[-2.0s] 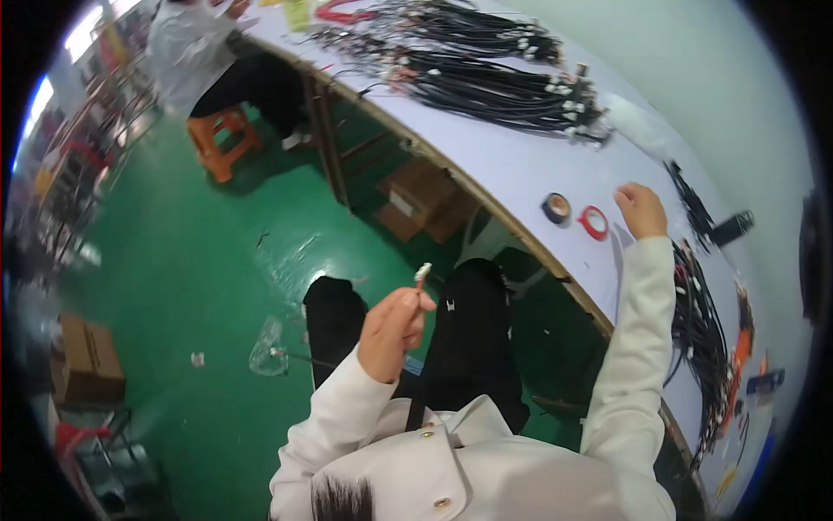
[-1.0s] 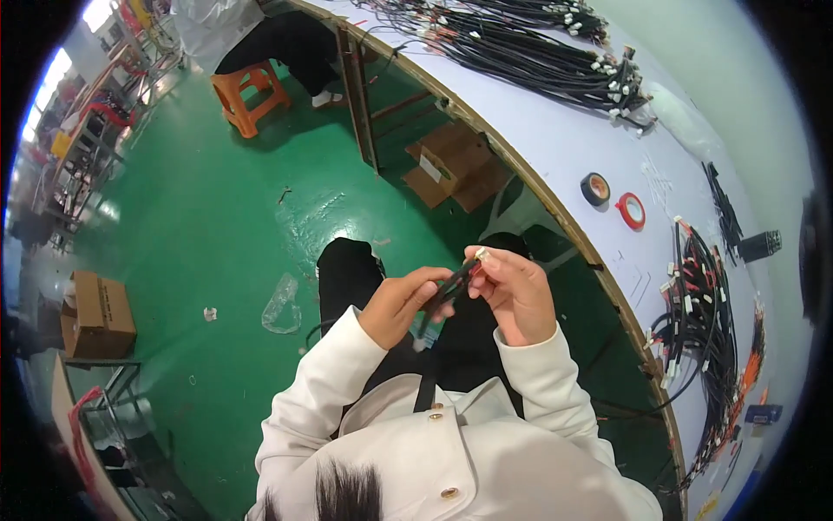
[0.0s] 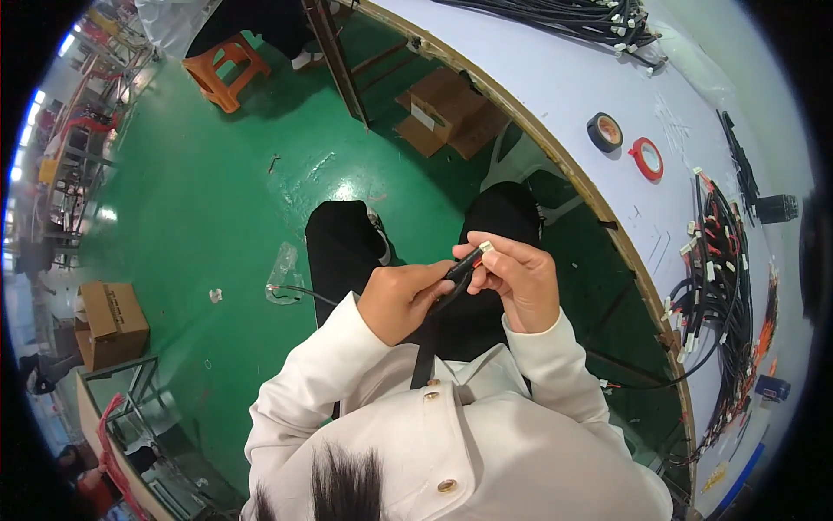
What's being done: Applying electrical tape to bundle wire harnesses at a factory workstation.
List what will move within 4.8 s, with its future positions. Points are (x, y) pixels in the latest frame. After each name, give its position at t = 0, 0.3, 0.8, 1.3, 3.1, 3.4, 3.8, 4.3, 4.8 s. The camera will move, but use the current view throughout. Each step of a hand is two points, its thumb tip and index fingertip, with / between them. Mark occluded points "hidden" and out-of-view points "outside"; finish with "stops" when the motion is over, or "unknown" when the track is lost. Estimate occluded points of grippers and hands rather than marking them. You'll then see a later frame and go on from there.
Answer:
black wire harness with white connectors: (456, 276) (457, 282) (465, 280) (462, 242) (450, 317) stops
red tape roll: (647, 159) (647, 159) (647, 159) (651, 160) (438, 285) (430, 285) stops
left hand: (445, 284)/(452, 274) (443, 298)/(462, 274) (455, 305)/(464, 273) (443, 263)/(454, 245) (427, 330)/(419, 266) (426, 329)/(419, 263) (425, 326)/(417, 263) (428, 331)/(423, 269) (429, 329)/(423, 268)
right hand: (491, 255)/(472, 239) (494, 258)/(478, 244) (500, 262)/(483, 249) (652, 174)/(656, 128) (456, 332)/(434, 287) (454, 333)/(433, 303) (453, 331)/(434, 302) (452, 331)/(428, 291) (451, 330)/(432, 301)

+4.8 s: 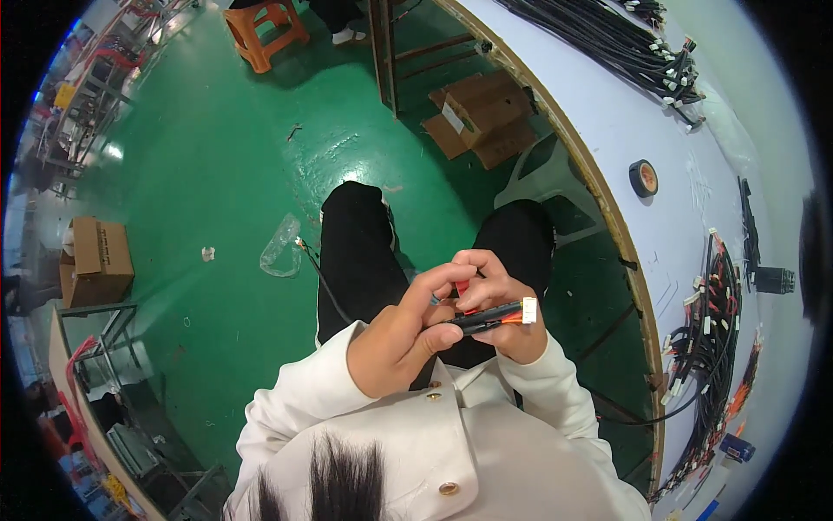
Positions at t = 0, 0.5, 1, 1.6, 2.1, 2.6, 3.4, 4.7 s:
black wire harness with white connectors: (479, 320) (481, 319) (479, 287) (466, 284) (442, 297) (465, 311) (449, 308) (430, 307)
red tape roll: (463, 289) (465, 288) (475, 331) (488, 328) (438, 264) (439, 277) (441, 283) hidden
left hand: (457, 333)/(459, 271) (452, 327)/(455, 274) (437, 318)/(460, 301) (437, 307)/(440, 291) (441, 301)/(436, 289) (439, 316)/(431, 307) (422, 320)/(410, 311) (418, 303)/(433, 290)
right hand: (476, 337)/(463, 306) (481, 343)/(464, 316) (485, 342)/(459, 291) (516, 312)/(464, 306) (499, 301)/(466, 295) (460, 332)/(438, 289) (439, 322)/(440, 299) (672, 230)/(674, 229)

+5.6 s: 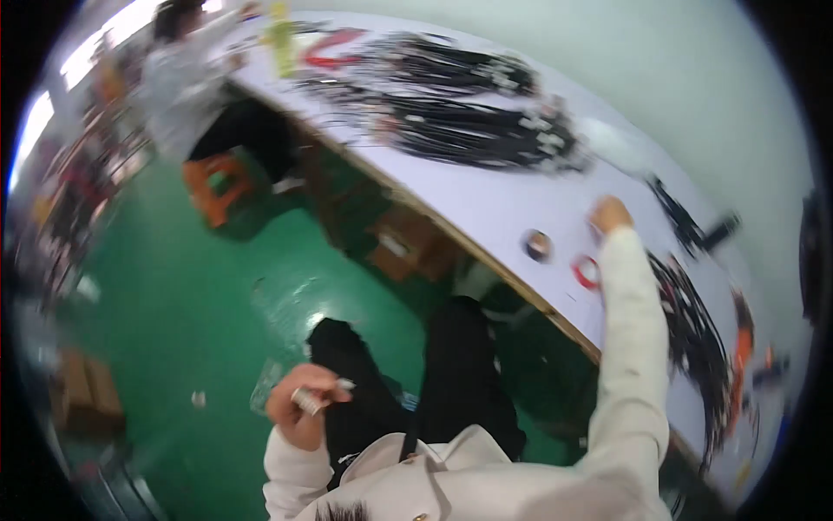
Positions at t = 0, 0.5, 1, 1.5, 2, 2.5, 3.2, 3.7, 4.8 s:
black wire harness with white connectors: (319, 388) (377, 371) (409, 364) (400, 354) (414, 345) (402, 343) (387, 340) (387, 333) (380, 354)
small white zip tie: hidden hidden hidden (406, 365) (421, 350) (400, 358) (406, 377) (394, 361) (384, 365)
left hand: (323, 401)/(327, 385) (364, 389)/(377, 370) (397, 380)/(407, 351) (389, 371)/(405, 358) (404, 362)/(423, 351) (395, 355)/(409, 346) (381, 359)/(394, 342) (382, 350)/(385, 330) (377, 373)/(371, 351)
right hand: (594, 215)/(601, 213) (615, 208)/(618, 203) (527, 245)/(524, 237) (425, 367)/(424, 354) (436, 361)/(439, 355) (425, 371)/(419, 375) (412, 366)/(398, 377) (400, 363)/(393, 359) (397, 376)/(400, 375)

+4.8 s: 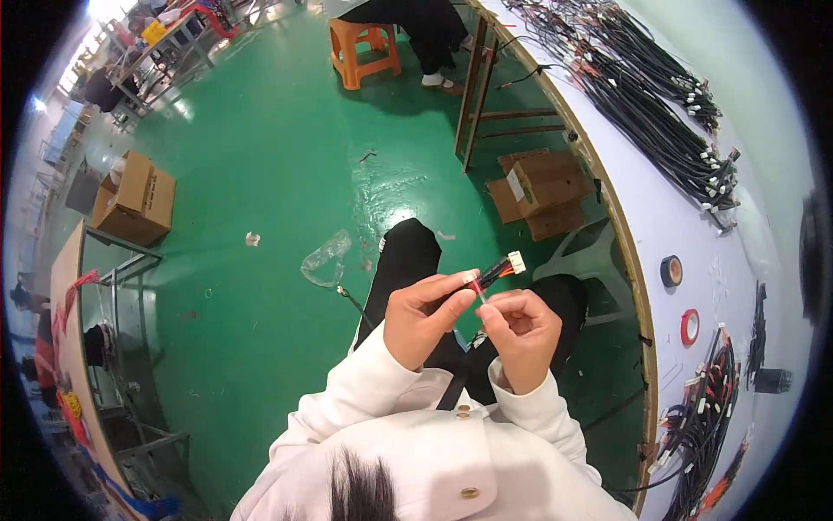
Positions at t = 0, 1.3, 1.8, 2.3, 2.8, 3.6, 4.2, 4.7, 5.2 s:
black wire harness with white connectors: (482, 280) (491, 290) (489, 310) (500, 362) (499, 348) (507, 359) (501, 332) (452, 269) (475, 293)
small white zip tie: (480, 293) (486, 301) (477, 296) (488, 344) (491, 338) (500, 354) (491, 330) hidden hidden
left hand: (469, 298)/(473, 272) (475, 305)/(481, 283) (470, 318)/(482, 306) (484, 366)/(495, 359) (482, 354)/(482, 327) (494, 378)/(499, 350) (489, 351)/(493, 326) (349, 197)/(309, 158) (481, 342)/(493, 313)
right hand: (487, 312)/(492, 311) (490, 317)/(496, 321) (559, 311)/(555, 318) (486, 327)/(485, 330) (503, 318)/(502, 314) (499, 323)/(505, 326) (495, 297)/(476, 291) (506, 334)/(495, 305) (502, 343)/(502, 325)

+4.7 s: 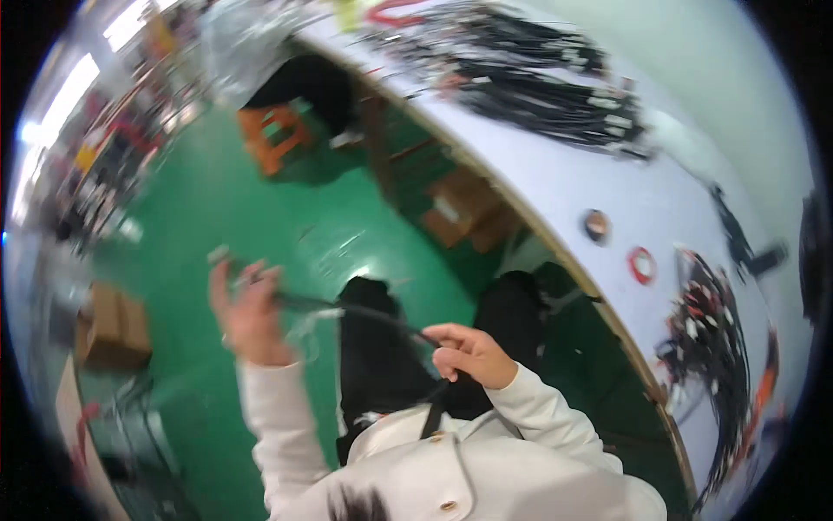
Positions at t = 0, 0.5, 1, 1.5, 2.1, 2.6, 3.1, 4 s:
black wire harness with white connectors: (371, 313) (402, 325) (458, 306) (444, 301) (442, 346) (469, 359) stops
black tape roll: (596, 225) (596, 225) (596, 225) (567, 245) (477, 360) (466, 352) (474, 357) (462, 344)
left hand: (267, 283)/(228, 260) (431, 365)/(432, 336) (454, 328)/(464, 328) (444, 321)/(457, 306) (452, 359)/(457, 335) (455, 367)/(450, 331) (452, 372)/(454, 347) (446, 361)/(448, 373)
right hand: (443, 350)/(426, 329) (441, 360)/(436, 344) (608, 240)/(605, 215) (561, 264)/(557, 223) (478, 358)/(468, 362) (472, 363)/(453, 338) (470, 378)/(465, 336) (475, 368)/(472, 326)

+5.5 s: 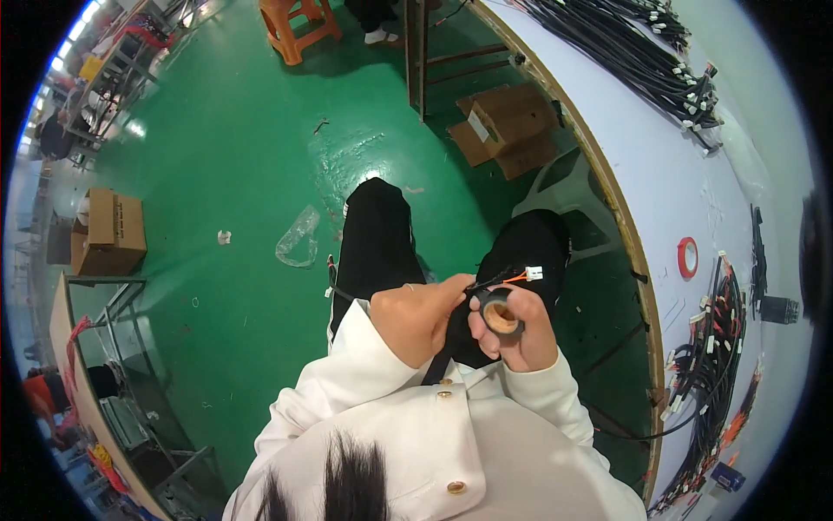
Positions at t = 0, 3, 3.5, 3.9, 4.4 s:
black wire harness with white connectors: (476, 287) (372, 189) (290, 343) hidden (702, 97)
black tape roll: (501, 315) hidden (669, 192) stops
left hand: (456, 300)/(464, 285) (353, 225)/(376, 229) (36, 260)/(36, 279) unknown
right hand: (511, 298)/(475, 308) (643, 167)/(659, 167) (390, 336)/(377, 309) (776, 190)/(791, 156) (625, 341)/(634, 329)

